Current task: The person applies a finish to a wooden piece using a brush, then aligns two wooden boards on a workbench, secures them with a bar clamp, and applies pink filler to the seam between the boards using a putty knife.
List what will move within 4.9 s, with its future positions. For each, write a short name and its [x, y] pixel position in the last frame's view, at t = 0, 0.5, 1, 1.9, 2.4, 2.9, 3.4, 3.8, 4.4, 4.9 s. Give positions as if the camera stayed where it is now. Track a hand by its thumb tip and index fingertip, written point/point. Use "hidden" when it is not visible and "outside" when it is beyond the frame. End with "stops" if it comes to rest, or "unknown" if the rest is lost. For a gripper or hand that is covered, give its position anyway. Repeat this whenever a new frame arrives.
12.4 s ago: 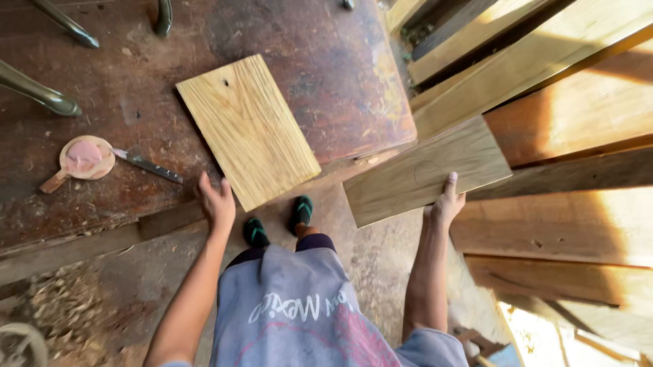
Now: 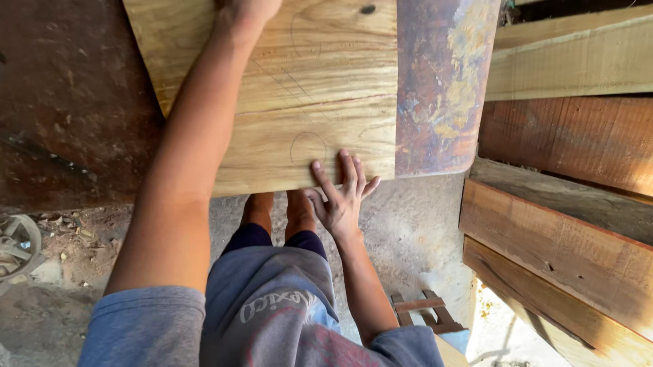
narrow wooden board with pencilled circle: [291, 146] [288, 143] [291, 138] [287, 142] [292, 145] [290, 143] [288, 139] [287, 137] [290, 142] [301, 121]
right hand: [303, 186]/[316, 161] [299, 186]/[313, 159] [297, 184]/[314, 155] [279, 191]/[307, 158] [279, 187]/[299, 158] [279, 186]/[302, 156] [284, 187]/[306, 156] [297, 181]/[297, 162] [387, 141]/[399, 120] [352, 29]/[353, 19]

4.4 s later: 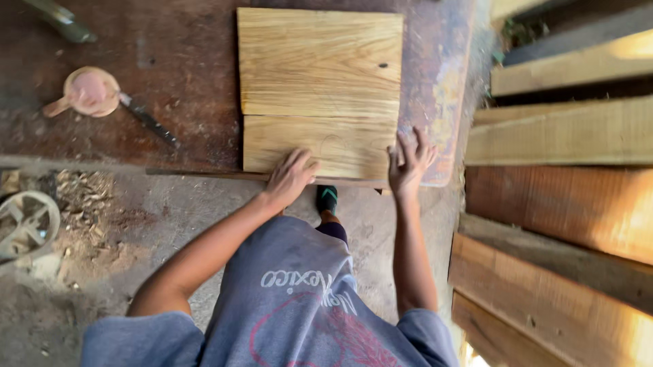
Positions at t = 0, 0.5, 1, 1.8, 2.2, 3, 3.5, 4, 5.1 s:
narrow wooden board with pencilled circle: [318, 146] [326, 138] [325, 125] [325, 125] [325, 125] hidden hidden hidden hidden
left hand: [310, 172]/[319, 159] [315, 166]/[318, 161] [230, 245]/[226, 241] outside outside outside outside outside outside
right hand: [388, 148]/[397, 132] [371, 78]/[372, 73] [328, 146]/[331, 132] [142, 302]/[151, 287] outside outside outside outside outside

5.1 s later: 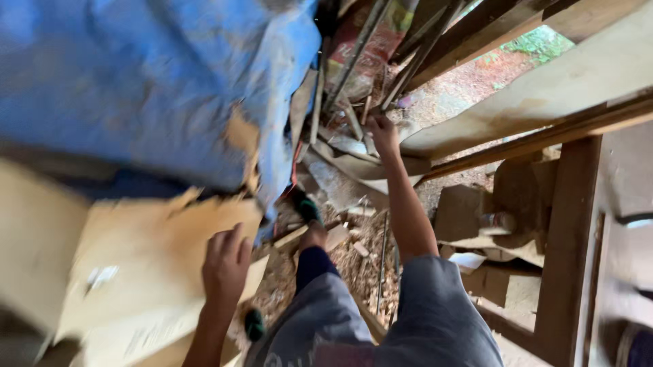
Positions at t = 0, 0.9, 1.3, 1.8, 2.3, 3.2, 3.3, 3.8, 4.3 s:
long metal bar clamp: [359, 46] outside outside [374, 173] outside outside outside outside outside
left hand: [247, 244]/[240, 229] [288, 234]/[279, 223] [286, 242]/[273, 232] [259, 289]/[235, 283] outside outside outside outside outside
right hand: [370, 120]/[370, 122] [367, 23]/[365, 25] [433, 2]/[421, 7] [345, 54]/[335, 81] [185, 333]/[207, 324] outside outside outside outside

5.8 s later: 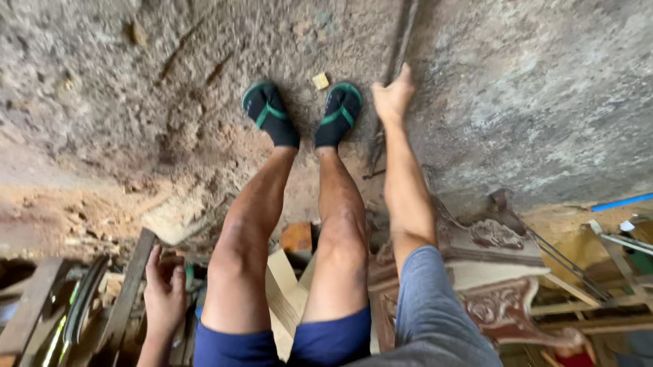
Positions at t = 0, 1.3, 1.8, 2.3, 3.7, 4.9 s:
long metal bar clamp: [394, 66] outside outside hidden hidden hidden
left hand: [179, 269]/[155, 248] outside outside unknown
right hand: [384, 79]/[401, 61] outside outside unknown

